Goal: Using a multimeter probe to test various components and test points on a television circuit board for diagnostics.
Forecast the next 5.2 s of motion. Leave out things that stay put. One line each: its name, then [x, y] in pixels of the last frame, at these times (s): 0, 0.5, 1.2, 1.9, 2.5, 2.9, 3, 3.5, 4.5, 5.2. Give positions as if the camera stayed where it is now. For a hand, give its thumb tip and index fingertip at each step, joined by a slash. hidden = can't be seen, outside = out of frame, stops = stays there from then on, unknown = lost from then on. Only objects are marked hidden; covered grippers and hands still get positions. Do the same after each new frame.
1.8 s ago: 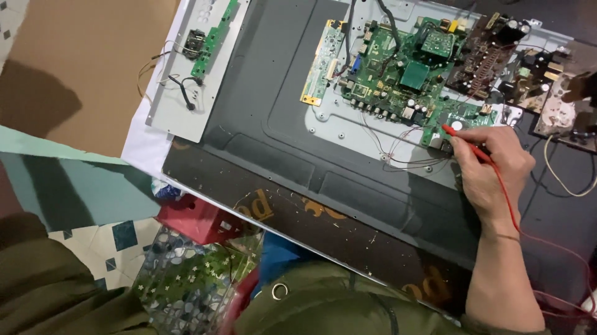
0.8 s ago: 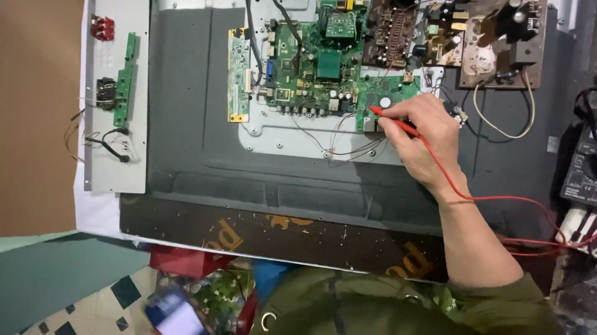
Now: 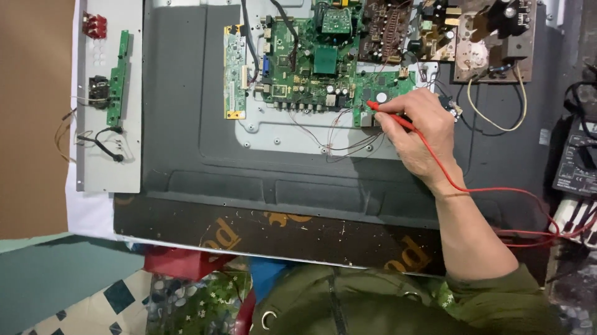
left hand: [240, 298]/[241, 306] [242, 315]/[244, 325] [264, 186]/[268, 183] [353, 108]/[353, 107] [351, 111]/[356, 109] [352, 113]/[355, 110] [351, 112]/[356, 110] [350, 113]/[357, 108] [336, 110]/[359, 105] [347, 109]/[361, 107]
right hand: [378, 110]/[378, 108] [381, 110]/[382, 107] [386, 109]/[384, 104] [386, 111]/[386, 107] [387, 105]/[386, 109] [393, 104]/[391, 108] [391, 105]/[389, 110] stops

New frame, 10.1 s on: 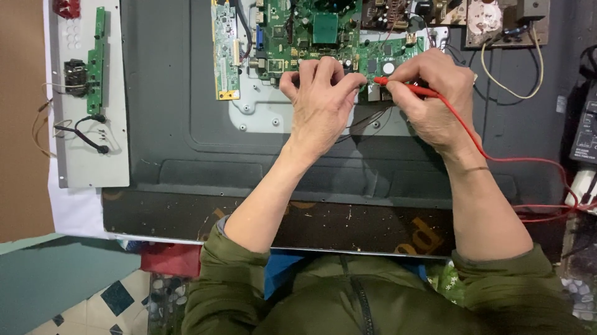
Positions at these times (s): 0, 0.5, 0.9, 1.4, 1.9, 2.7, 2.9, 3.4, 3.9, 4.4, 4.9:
left hand: [348, 88]/[361, 85] [349, 88]/[359, 84] [354, 88]/[357, 86] [357, 91]/[359, 88] [353, 88]/[358, 85] [352, 88]/[361, 85] [353, 87]/[362, 85] [354, 88]/[362, 85] [353, 87]/[362, 85] [358, 89]/[362, 85] [363, 100]/[360, 82]

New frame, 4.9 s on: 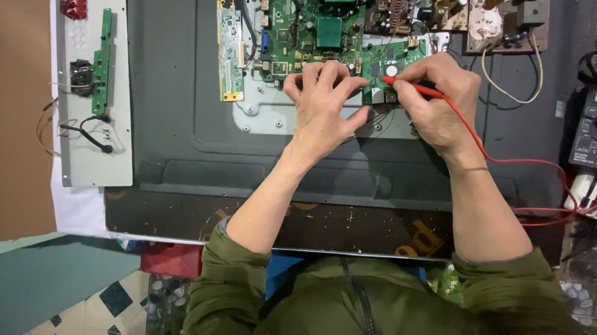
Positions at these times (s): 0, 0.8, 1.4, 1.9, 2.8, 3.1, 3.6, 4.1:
red multimeter probe: [414, 87] [421, 92] [428, 96] [410, 89] [432, 82] [431, 80] [423, 80] [421, 82]
left hand: [366, 102]/[363, 85] [357, 96]/[360, 99] [357, 101]/[366, 100] [354, 96]/[365, 94] [372, 105]/[370, 85] [369, 91]/[374, 82] [367, 94]/[371, 86] [369, 95]/[366, 87]
right hand: [403, 78]/[398, 84] [410, 83]/[407, 89] [415, 90]/[411, 94] [393, 79]/[393, 86] [417, 70]/[415, 73] [415, 68]/[415, 72] [407, 73]/[407, 70] [404, 76]/[402, 76]

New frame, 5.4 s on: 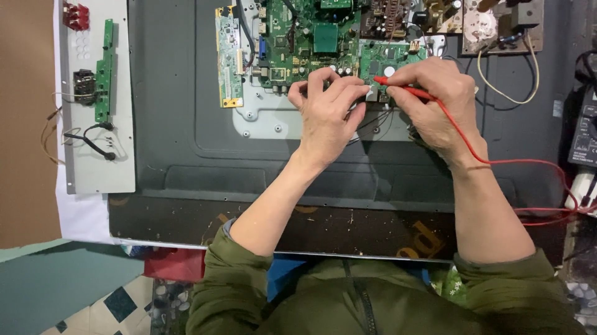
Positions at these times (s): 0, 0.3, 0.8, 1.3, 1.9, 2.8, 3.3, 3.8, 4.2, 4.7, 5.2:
red multimeter probe: [409, 89] [408, 90] [408, 92] [407, 93] [405, 94] [408, 93] [407, 92] [413, 88] [414, 89] [418, 87] [404, 50]
left hand: [361, 98]/[364, 90] [362, 99]/[364, 91] [362, 98]/[364, 91] [363, 98]/[364, 90] [364, 98]/[364, 91] [364, 98]/[364, 91] [363, 98]/[365, 91] [367, 101]/[365, 92] [366, 103]/[365, 87] [353, 92]/[342, 74] [347, 96]/[335, 78]
right hand: [389, 84]/[389, 86] [390, 84]/[390, 87] [393, 86]/[392, 91] [393, 87]/[391, 94] [392, 90]/[391, 95] [392, 87]/[391, 90] [390, 87]/[390, 91] [397, 83]/[394, 82] [395, 85]/[395, 83] [399, 89]/[398, 82] [388, 54]/[389, 45]

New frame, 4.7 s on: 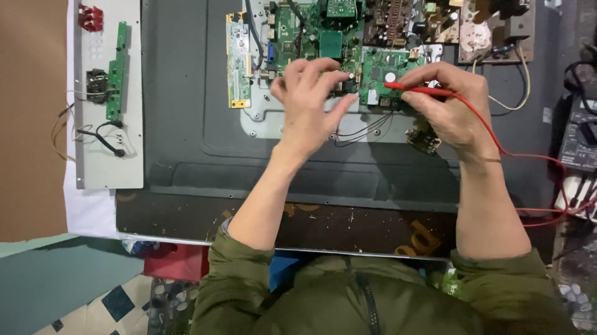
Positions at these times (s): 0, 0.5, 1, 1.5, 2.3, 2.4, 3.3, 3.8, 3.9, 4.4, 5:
red multimeter probe: [420, 89] [408, 54] [405, 54] [405, 54] [405, 56] [404, 56] [397, 60] [393, 63] [393, 63] [385, 66] [386, 65]
left hand: [358, 93]/[347, 76] [352, 97]/[341, 80] [345, 90]/[343, 66] stops
right hand: [401, 91]/[401, 84] [392, 57]/[393, 49] [387, 55]/[389, 53] [388, 55]/[390, 52] [388, 55]/[389, 54] [388, 54]/[389, 55] [378, 59]/[377, 56] [377, 60]/[374, 57] [377, 59]/[374, 57] [369, 61]/[366, 60] [372, 62]/[369, 58]

